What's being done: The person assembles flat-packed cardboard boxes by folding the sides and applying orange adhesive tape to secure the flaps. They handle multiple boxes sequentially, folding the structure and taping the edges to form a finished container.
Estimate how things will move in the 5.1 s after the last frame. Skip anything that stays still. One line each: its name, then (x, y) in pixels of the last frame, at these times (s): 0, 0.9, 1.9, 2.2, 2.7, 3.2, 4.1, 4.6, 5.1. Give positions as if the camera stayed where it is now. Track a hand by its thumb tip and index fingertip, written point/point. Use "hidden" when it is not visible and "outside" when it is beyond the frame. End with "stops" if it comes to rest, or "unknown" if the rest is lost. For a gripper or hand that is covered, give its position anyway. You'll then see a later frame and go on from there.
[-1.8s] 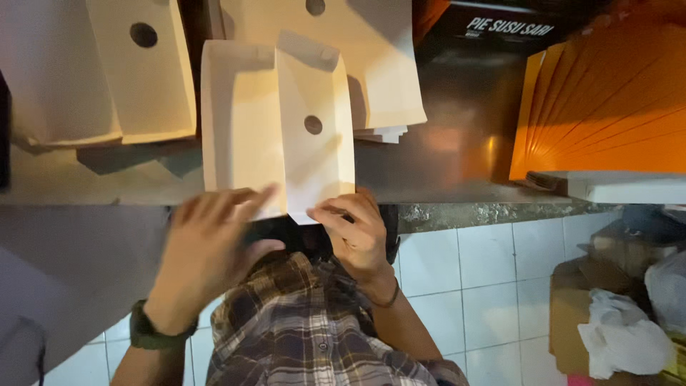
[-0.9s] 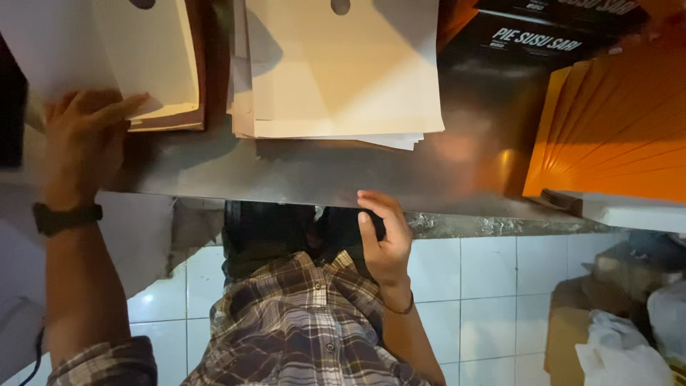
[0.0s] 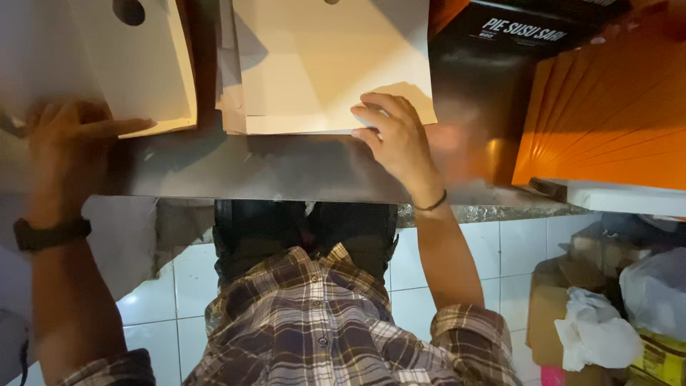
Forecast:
folded cardboard pie box with round hole: (94, 43) (154, 59) stops
orange and black pie box with white inside: (334, 38) (344, 149) (389, 205) (401, 212) (405, 212) (406, 206) (404, 209) (401, 220) (370, 222)
left hand: (114, 134)/(144, 128) (209, 139)/(235, 102) (308, 183)/(313, 176) (310, 181)/(318, 196) (326, 184)/(328, 200) (339, 217)/(344, 215) (338, 237)/(341, 234) (351, 275)/(361, 211) (297, 190)/(321, 154)
right hand: (357, 136)/(355, 117) (399, 234)/(381, 231) (367, 185)/(365, 172) (338, 203)/(343, 192) (340, 208)/(347, 197) (355, 212)/(357, 197) (346, 233)/(349, 223) (344, 259)/(343, 252) (348, 230)/(351, 187)

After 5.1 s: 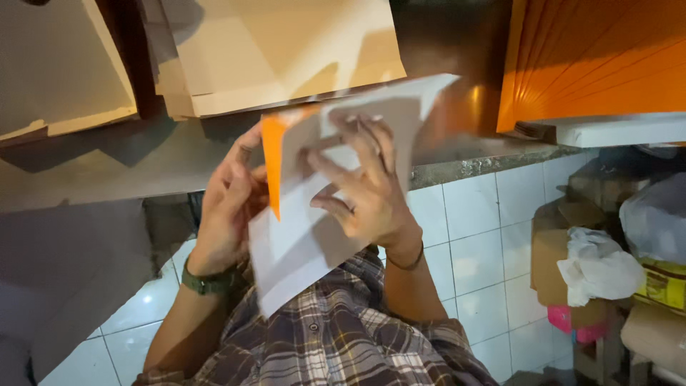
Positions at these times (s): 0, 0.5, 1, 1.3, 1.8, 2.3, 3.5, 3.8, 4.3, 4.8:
orange and black pie box with white inside: (327, 198) (315, 202) (286, 205) (295, 212) (357, 146) (338, 165) (355, 94) (346, 104) (355, 107) (341, 98)
left hand: (242, 174)/(274, 129) (264, 184)/(287, 174) (216, 171)/(243, 170) (171, 165)/(207, 170) (263, 191)/(262, 169) (224, 168)/(238, 166) (289, 178)/(275, 135) (250, 160)/(257, 156) (256, 156)/(268, 181) (275, 167)/(274, 165)
right hand: (313, 209)/(311, 162) (307, 213)/(301, 170) (297, 229)/(298, 182) (307, 217)/(313, 207) (336, 163)/(321, 177) (361, 161)/(362, 173) (276, 148)/(298, 97) (284, 149)/(284, 136) (288, 171)/(289, 161) (283, 160)/(285, 148)

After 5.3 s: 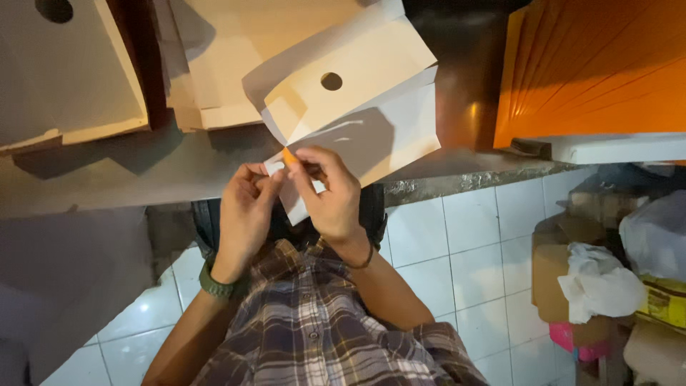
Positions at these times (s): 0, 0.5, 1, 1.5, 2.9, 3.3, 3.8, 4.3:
orange and black pie box with white inside: (348, 113) (354, 128) (355, 130) (355, 127) (341, 126) (335, 109) (321, 90) (321, 87)
left hand: (277, 181)/(275, 178) (288, 185)/(284, 181) (282, 188)/(279, 184) (273, 177)/(277, 186) (291, 210)/(281, 182) (282, 196)/(271, 155) (254, 167)/(253, 141) (258, 172)/(259, 178)
right hand: (297, 168)/(299, 153) (292, 174)/(284, 169) (291, 178)/(291, 184) (305, 168)/(305, 146) (291, 191)/(291, 186) (282, 167)/(264, 144) (271, 202)/(273, 187) (274, 186)/(280, 198)

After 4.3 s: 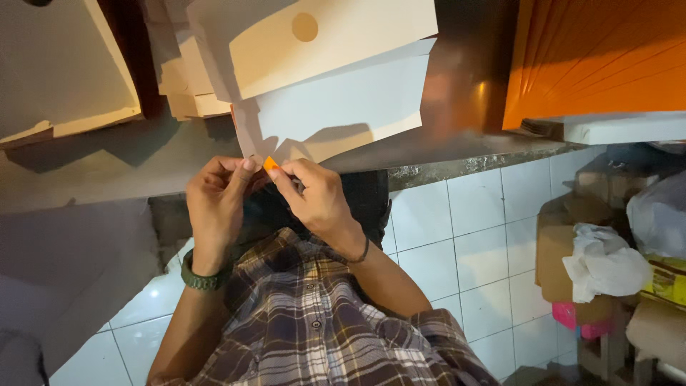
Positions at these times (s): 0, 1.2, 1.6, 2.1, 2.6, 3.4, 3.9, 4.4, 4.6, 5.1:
orange and black pie box with white inside: (319, 71) (332, 92) (321, 82) (298, 90) (294, 88) (296, 86) (288, 91) (279, 93) (292, 95) (263, 71)
left hand: (257, 163)/(258, 169) (276, 198)/(265, 193) (253, 175)/(234, 140) (162, 127)/(164, 101) (390, 167)/(354, 126) (374, 158)/(372, 142) (382, 165)/(374, 151) (373, 195)/(383, 162) (378, 193)/(386, 174) (316, 122)/(302, 103)
right hand: (274, 178)/(280, 189) (272, 197)/(281, 184) (305, 160)/(312, 146) (422, 108)/(419, 100) (392, 156)/(387, 155) (407, 162)/(397, 158) (399, 169)/(392, 165) (373, 189)/(393, 161) (374, 184)/(398, 144) (331, 170)/(359, 136)

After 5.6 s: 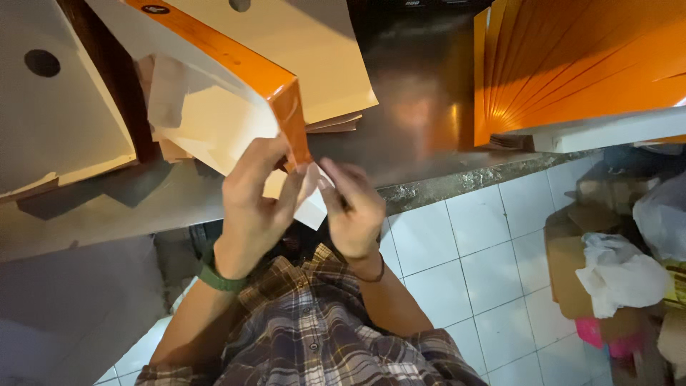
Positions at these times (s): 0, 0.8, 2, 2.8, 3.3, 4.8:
orange and black pie box with white inside: (225, 96) (210, 130) (190, 173) (255, 126) (229, 136) (264, 96)
left hand: (300, 168)/(301, 147) (323, 196)/(312, 174) (311, 189)/(309, 174) (139, 228)/(99, 203) (212, 216)/(234, 171) (332, 222)/(307, 190)
right hand: (325, 183)/(324, 167) (332, 191)/(336, 183) (318, 208)/(322, 201) (360, 176)/(339, 166) (325, 175)/(311, 178) (336, 172)/(336, 162)

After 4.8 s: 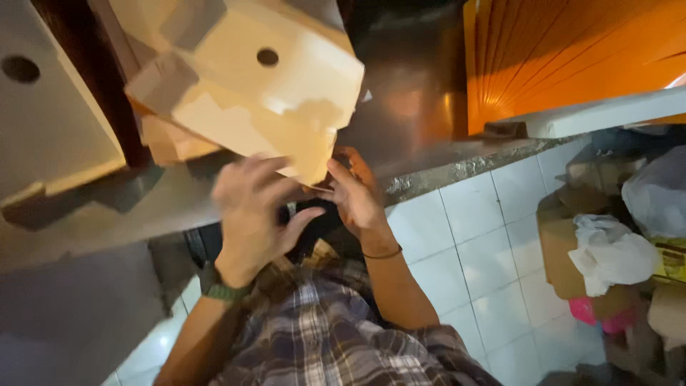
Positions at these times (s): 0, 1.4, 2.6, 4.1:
orange and black pie box with white inside: (252, 91) (204, 120) (291, 80) outside
left hand: (328, 218)/(301, 186) (321, 169)/(314, 177) (322, 193)/(317, 180) outside/(7, 164)
right hand: (330, 166)/(329, 156) (341, 167)/(337, 168) (321, 186)/(328, 180) (322, 172)/(307, 171)

